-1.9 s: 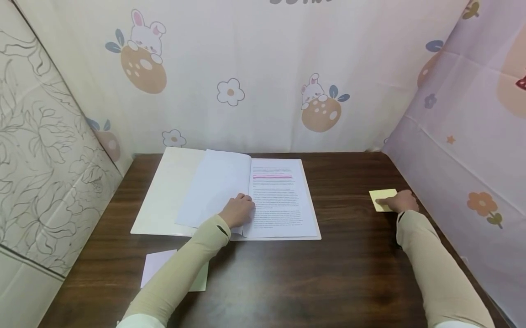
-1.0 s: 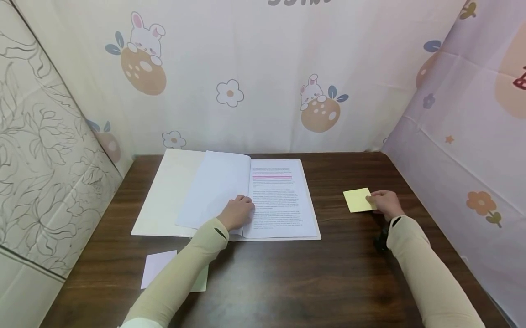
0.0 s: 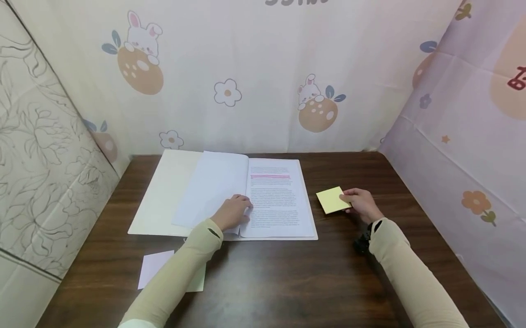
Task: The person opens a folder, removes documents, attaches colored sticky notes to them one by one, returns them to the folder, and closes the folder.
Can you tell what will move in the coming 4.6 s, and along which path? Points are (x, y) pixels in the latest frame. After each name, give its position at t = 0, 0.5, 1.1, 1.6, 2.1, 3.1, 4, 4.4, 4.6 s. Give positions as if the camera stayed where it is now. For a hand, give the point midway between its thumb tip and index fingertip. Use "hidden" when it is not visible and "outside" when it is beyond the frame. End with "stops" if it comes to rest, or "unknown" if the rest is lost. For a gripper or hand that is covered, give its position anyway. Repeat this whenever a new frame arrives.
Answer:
yellow sticky note pad: (333, 200) (318, 199) (304, 204) (295, 207) (286, 209) (277, 213) (275, 214) (275, 216) (278, 219)
left hand: (258, 214) (264, 210) (268, 209) (276, 205) (279, 203) (281, 207) stops
right hand: (349, 195) (334, 194) (322, 199) (313, 201) (303, 204) (290, 209) (282, 214) (286, 217) (290, 215)

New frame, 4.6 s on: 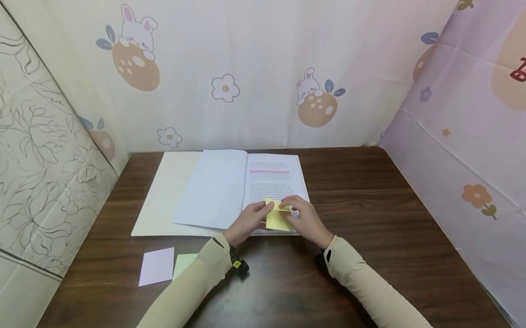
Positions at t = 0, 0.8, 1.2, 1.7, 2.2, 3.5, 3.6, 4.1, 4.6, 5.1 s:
yellow sticky note pad: (278, 216) (276, 219) (277, 219) (266, 214) (255, 214) (233, 260) (231, 264) (219, 266) (219, 271) (219, 271)
single yellow sticky note: (280, 209) (283, 205) (286, 198) (311, 179) (310, 181) (309, 189) (308, 190) (308, 190) (307, 190) (303, 189)
left hand: (284, 206) (283, 214) (283, 213) (272, 208) (260, 207) (240, 253) (237, 256) (224, 261) (227, 253) (241, 234)
right hand: (289, 211) (289, 209) (296, 202) (317, 184) (319, 188) (319, 193) stops

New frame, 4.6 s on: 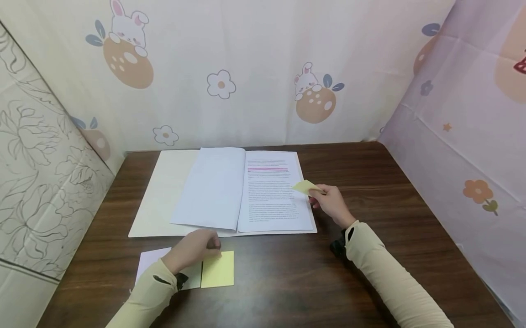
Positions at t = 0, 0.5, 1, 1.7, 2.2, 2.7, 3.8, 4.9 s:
single yellow sticky note: (306, 188) (302, 187) (297, 190) (285, 195) (282, 201) (277, 206) stops
left hand: (225, 253) (240, 234) (247, 230) (264, 202) (278, 203) (280, 209) (277, 205) (274, 209)
right hand: (318, 191) (315, 191) (311, 194) (299, 197) (294, 202) (290, 208) stops

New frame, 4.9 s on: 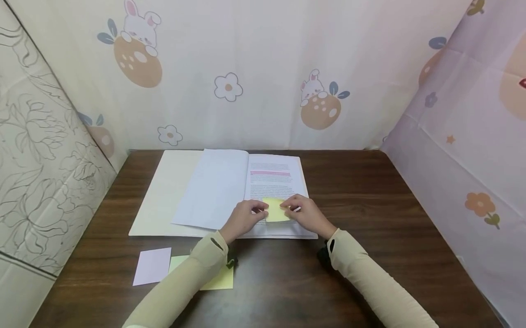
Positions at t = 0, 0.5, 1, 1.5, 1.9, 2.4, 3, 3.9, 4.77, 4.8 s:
single yellow sticky note: (276, 210) (275, 207) (275, 198) stops
left hand: (276, 213) (277, 211) (277, 203) (276, 204) (273, 209) (275, 199) (272, 207) (272, 201) (270, 198) (270, 197)
right hand: (291, 211) (291, 208) (291, 202) (289, 201) (287, 201) (278, 198) (281, 197) (278, 196) (285, 195) (287, 195)

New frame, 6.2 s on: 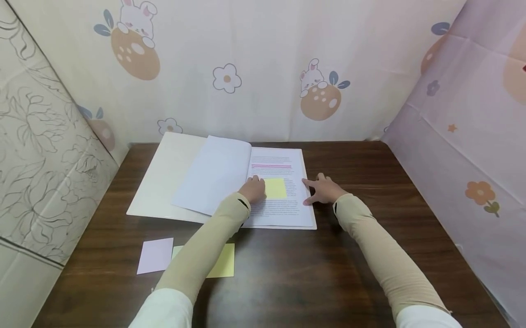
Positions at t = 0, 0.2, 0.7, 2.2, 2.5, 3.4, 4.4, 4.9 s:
white printed document page: (215, 175) (215, 175) (215, 175) (217, 182) (217, 181) (224, 181) (252, 180) (272, 187)
left hand: (271, 189) (271, 190) (270, 195) (193, 177) (197, 180) (215, 181) (254, 189) (249, 191)

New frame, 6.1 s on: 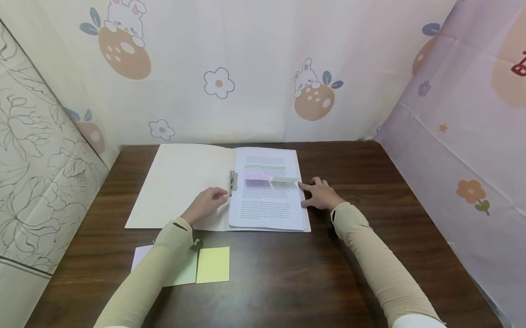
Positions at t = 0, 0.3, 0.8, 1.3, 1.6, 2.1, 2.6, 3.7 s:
left hand: (234, 196) (237, 196) (243, 194) (246, 197) (248, 197) (248, 197) (243, 194) unknown
right hand: (308, 194) (308, 194) (308, 195) (312, 183) (308, 173) (299, 192) stops

